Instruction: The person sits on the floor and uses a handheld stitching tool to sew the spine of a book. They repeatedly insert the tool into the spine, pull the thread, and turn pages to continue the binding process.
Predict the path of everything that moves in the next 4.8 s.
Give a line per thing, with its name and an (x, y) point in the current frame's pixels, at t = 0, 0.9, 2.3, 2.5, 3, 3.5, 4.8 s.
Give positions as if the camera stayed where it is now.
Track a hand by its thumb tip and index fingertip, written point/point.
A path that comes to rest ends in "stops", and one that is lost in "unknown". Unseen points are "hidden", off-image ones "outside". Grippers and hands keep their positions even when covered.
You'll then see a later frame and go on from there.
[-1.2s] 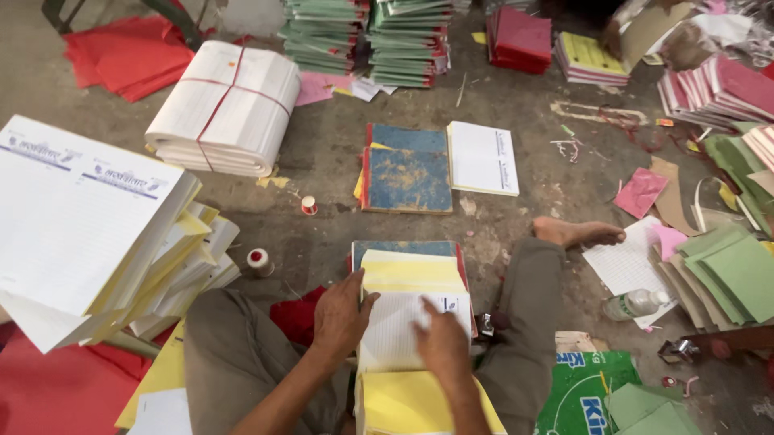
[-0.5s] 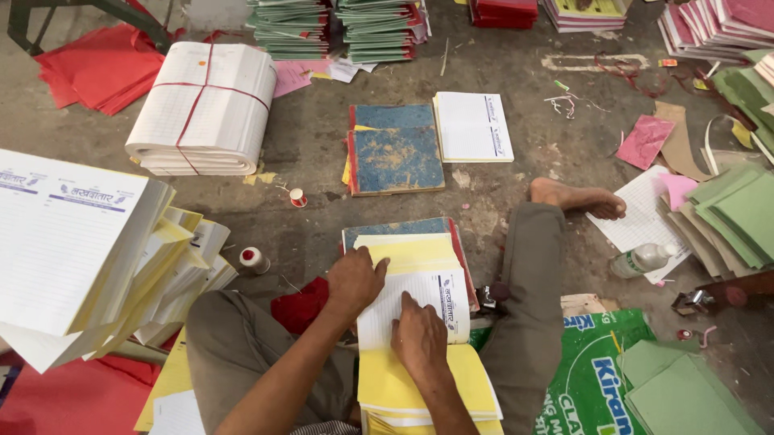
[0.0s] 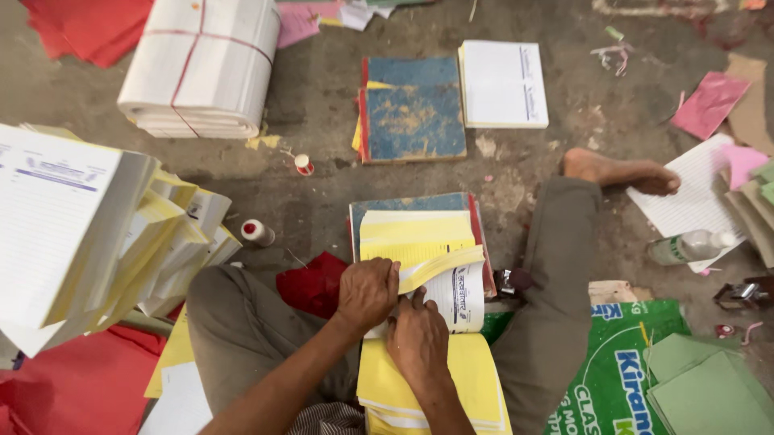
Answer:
left hand: (396, 267)/(387, 282) (401, 266)/(392, 277) (375, 253)/(362, 229) (381, 249)/(377, 229) (400, 227)/(388, 240) (386, 262)/(389, 246) (404, 239)/(383, 240)
right hand: (394, 322)/(402, 309) (396, 325)/(401, 315) (406, 296)/(416, 287) (407, 296)/(417, 285) (405, 299)/(416, 289) (406, 303)/(413, 289) (409, 306)/(419, 297)

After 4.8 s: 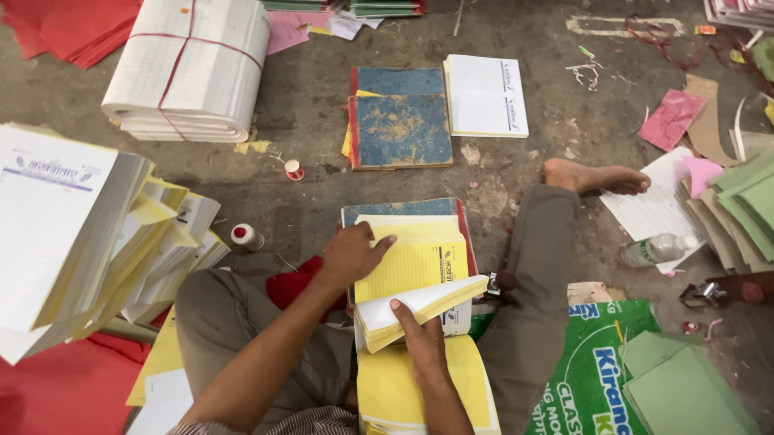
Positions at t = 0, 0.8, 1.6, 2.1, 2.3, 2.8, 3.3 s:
book of white and yellow pages: (417, 309) (414, 298) (419, 315) (417, 319) (415, 315) (404, 317) (403, 318)
metal numbering stamp with dark handle: (499, 283) (499, 283) (499, 283) (514, 267) (470, 271) (431, 286) (435, 270)
left hand: (389, 238)/(368, 240) (391, 247)/(381, 261) (321, 270)/(317, 262) (360, 302)/(379, 276) stops
right hand: (395, 306)/(404, 296) (399, 318)/(411, 305) (524, 258)/(538, 249) (535, 268)/(538, 256) (486, 265)/(487, 250) (446, 277)/(446, 263) (452, 254)/(452, 238)

